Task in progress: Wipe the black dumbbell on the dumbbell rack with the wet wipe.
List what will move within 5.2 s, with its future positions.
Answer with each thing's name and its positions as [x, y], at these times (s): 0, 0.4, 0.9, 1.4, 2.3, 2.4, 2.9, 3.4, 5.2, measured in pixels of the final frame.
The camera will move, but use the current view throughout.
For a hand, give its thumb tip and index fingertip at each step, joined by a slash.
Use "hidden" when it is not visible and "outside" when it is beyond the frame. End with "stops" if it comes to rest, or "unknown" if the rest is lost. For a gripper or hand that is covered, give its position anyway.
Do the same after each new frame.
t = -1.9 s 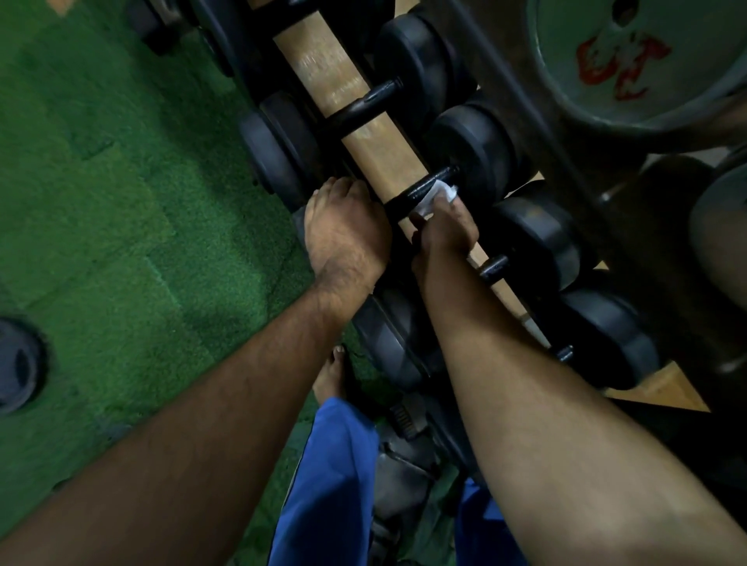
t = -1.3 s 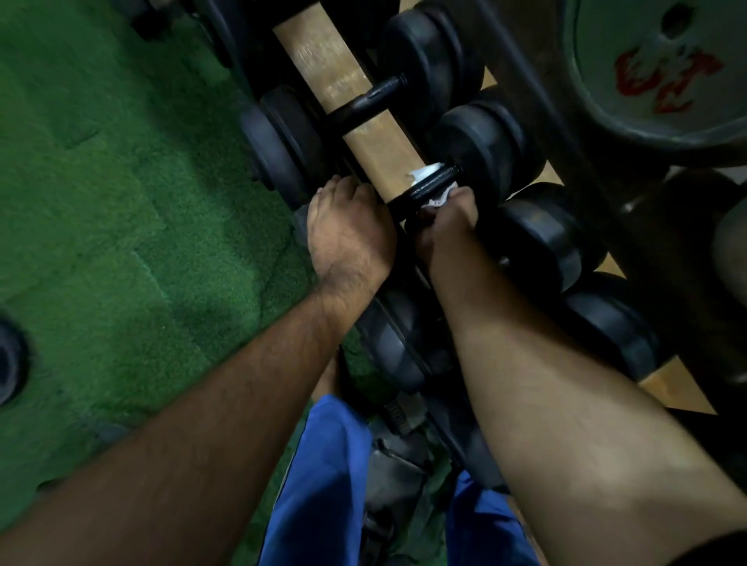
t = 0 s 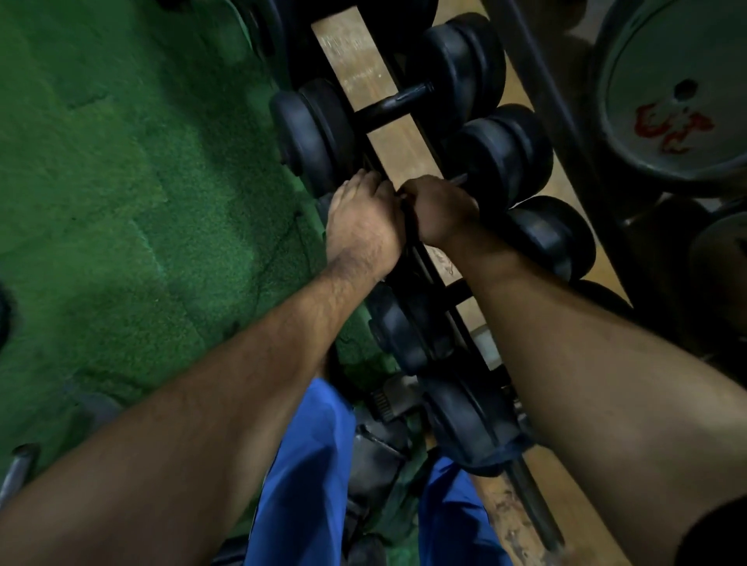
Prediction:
white wet wipe: hidden hidden [402, 160] [396, 85] [384, 90] [392, 83] [391, 98] hidden [391, 88]
left hand: [396, 196]/[385, 203] [381, 194]/[370, 170] [362, 171]/[363, 166] [354, 127]/[327, 74] [352, 105]/[339, 102] [353, 103]/[337, 90] [340, 88]/[333, 80] [316, 99]/[311, 77] [337, 105]/[337, 100]
right hand: [402, 199]/[403, 204] [405, 198]/[399, 205] [413, 164]/[401, 163] [391, 103]/[388, 88] [393, 96]/[381, 87] [397, 90]/[388, 80] [395, 92]/[389, 91] [352, 114]/[349, 120] [368, 132]/[373, 104]

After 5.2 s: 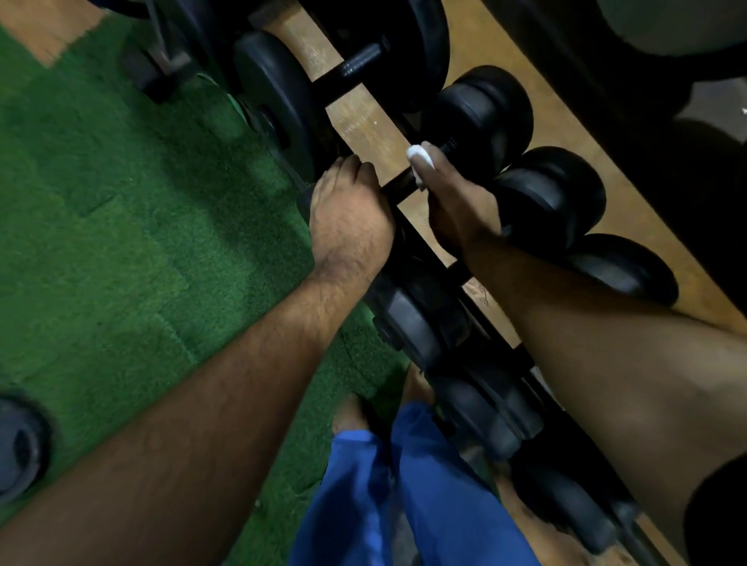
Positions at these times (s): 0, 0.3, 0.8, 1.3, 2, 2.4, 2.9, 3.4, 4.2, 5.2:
white wet wipe: [419, 159] [404, 169] [432, 150] [430, 162] [427, 176] [414, 185] [430, 172] [409, 127] [352, 45] [343, 57]
left hand: [371, 192]/[367, 183] [376, 188]/[371, 181] [383, 193]/[378, 193] [385, 189]/[377, 199] [386, 185]/[375, 201] [389, 186]/[376, 201] [375, 174]/[372, 167] [363, 137]/[364, 130] [316, 53]/[296, 72] [312, 61]/[303, 75]
right hand: [401, 207]/[400, 176] [403, 198]/[390, 167] [440, 179]/[424, 142] [422, 188]/[425, 156] [414, 176]/[403, 188] [395, 186]/[394, 197] [397, 176]/[398, 180] [426, 96]/[403, 127] [358, 57]/[354, 46] [341, 53]/[344, 59]

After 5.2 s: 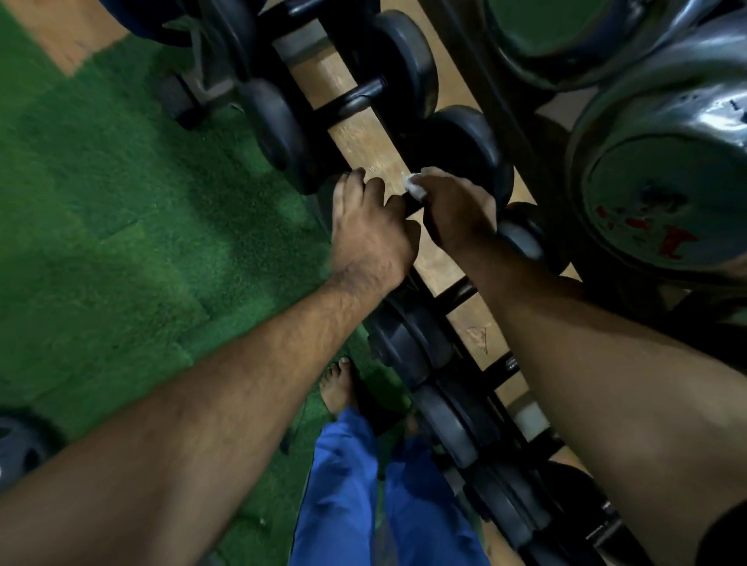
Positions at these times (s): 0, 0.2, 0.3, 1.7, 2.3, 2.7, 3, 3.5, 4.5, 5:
white wet wipe: [414, 188] [417, 187] [417, 186] [424, 181] [417, 188] [412, 193] [440, 202] [427, 185] [434, 199] [438, 206]
left hand: [402, 221]/[385, 217] [401, 222]/[387, 216] [403, 219]/[389, 210] [395, 206]/[389, 213] [406, 202]/[386, 209] [407, 202]/[382, 201] [396, 205]/[380, 198] [395, 206]/[381, 203] [401, 202]/[391, 198] [403, 202]/[389, 198]
right hand: [415, 189]/[414, 185] [422, 195]/[418, 188] [401, 216]/[400, 205] [440, 209]/[431, 178] [394, 229]/[391, 202] [420, 219]/[415, 193] [447, 205]/[431, 213] [443, 181]/[425, 187] unknown

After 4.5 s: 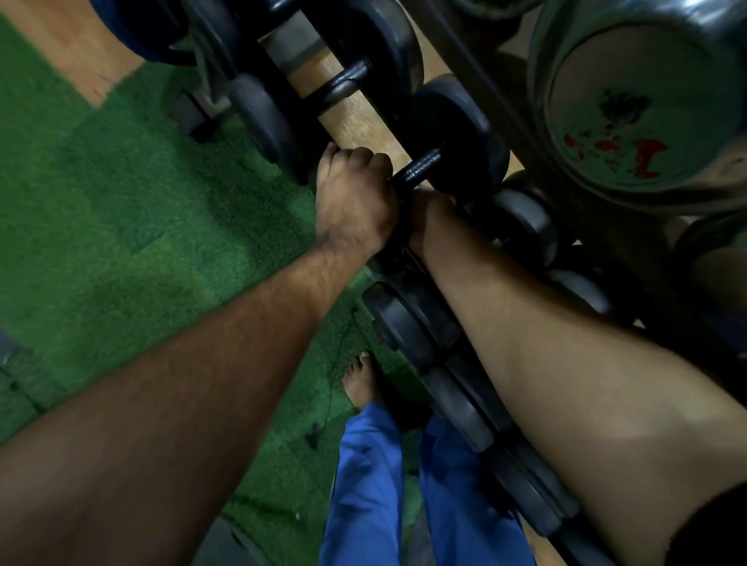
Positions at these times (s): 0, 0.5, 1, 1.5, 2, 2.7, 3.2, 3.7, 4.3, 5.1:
white wet wipe: [430, 176] [434, 183] [428, 176] [391, 154] [368, 127] [339, 67] [334, 68] stops
left hand: [386, 177]/[380, 176] [392, 180]/[379, 178] [393, 169]/[385, 174] [334, 140]/[349, 126] [318, 118]/[332, 108] [276, 80]/[277, 86] [279, 84]/[279, 94] [274, 83]/[272, 88] [267, 79]/[253, 67] [285, 98]/[280, 97]

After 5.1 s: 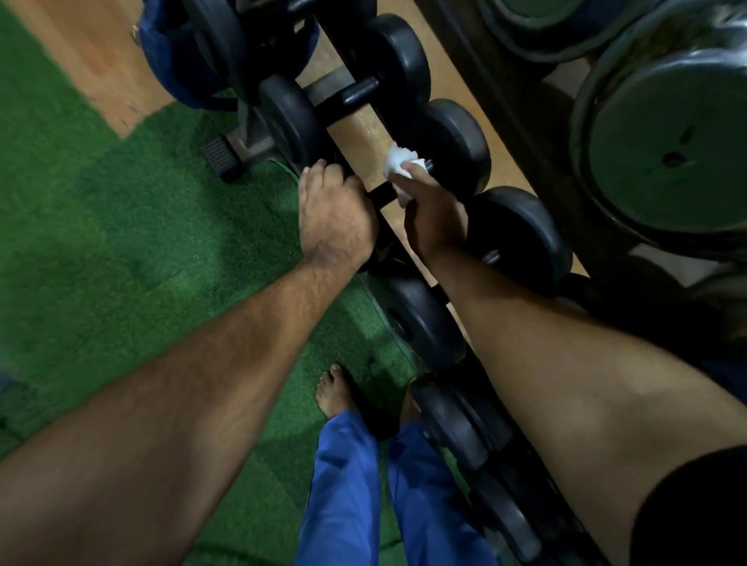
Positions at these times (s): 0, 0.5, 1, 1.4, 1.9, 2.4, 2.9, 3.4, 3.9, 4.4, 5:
white wet wipe: [404, 165] [427, 185] [409, 177] [412, 177] [381, 192] [409, 176] [422, 174] [416, 170] [400, 183] [408, 179] [417, 175]
left hand: [359, 199]/[351, 193] [359, 204]/[354, 194] [362, 198]/[354, 197] [360, 202]/[353, 201] [343, 191]/[350, 179] [356, 198]/[360, 188] [353, 201]/[357, 196] [354, 202]/[359, 197] [366, 192]/[362, 198] [346, 193]/[342, 174] [369, 188]/[367, 185]
right hand: [401, 192]/[396, 175] [432, 186]/[421, 188] [416, 172]/[403, 181] [397, 165]/[397, 189] [378, 186]/[379, 198] [410, 164]/[399, 178] [415, 154]/[409, 182] [419, 158]/[404, 172] [382, 184]/[378, 197] [363, 195]/[366, 198] [403, 163]/[400, 182]

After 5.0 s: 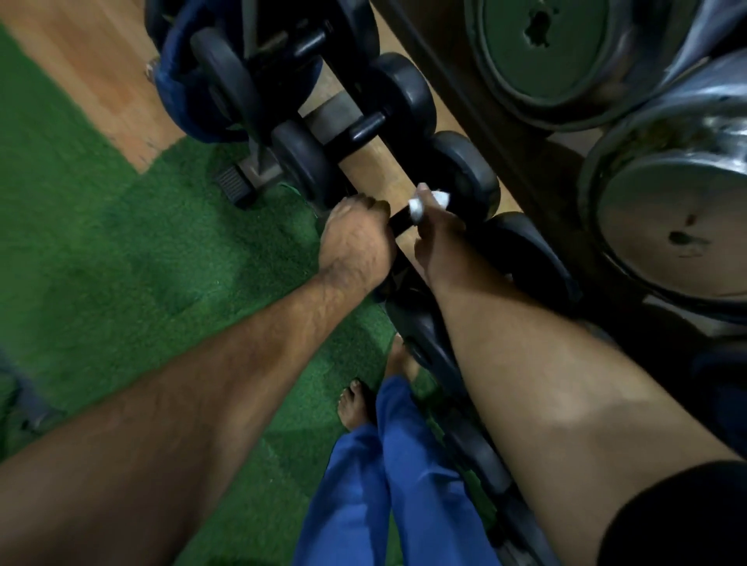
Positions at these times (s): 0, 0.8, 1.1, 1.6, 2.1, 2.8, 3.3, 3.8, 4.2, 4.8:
white wet wipe: [427, 204] [386, 172] [375, 134] [358, 115] hidden hidden [336, 120] [343, 116] [348, 113] [357, 108]
left hand: [381, 226]/[379, 222] [353, 171]/[357, 172] [339, 148]/[336, 144] [311, 136]/[305, 137] [310, 139]/[307, 139] [309, 139]/[285, 117] [300, 136]/[278, 115] [312, 135]/[309, 133] stops
right hand: [412, 194]/[411, 211] [385, 170]/[380, 165] [380, 147]/[381, 132] [356, 143]/[346, 113] [337, 143]/[336, 144] [331, 128]/[336, 145] [333, 130]/[334, 137] [336, 138]/[346, 144] [324, 133]/[330, 142] [363, 131]/[363, 115]

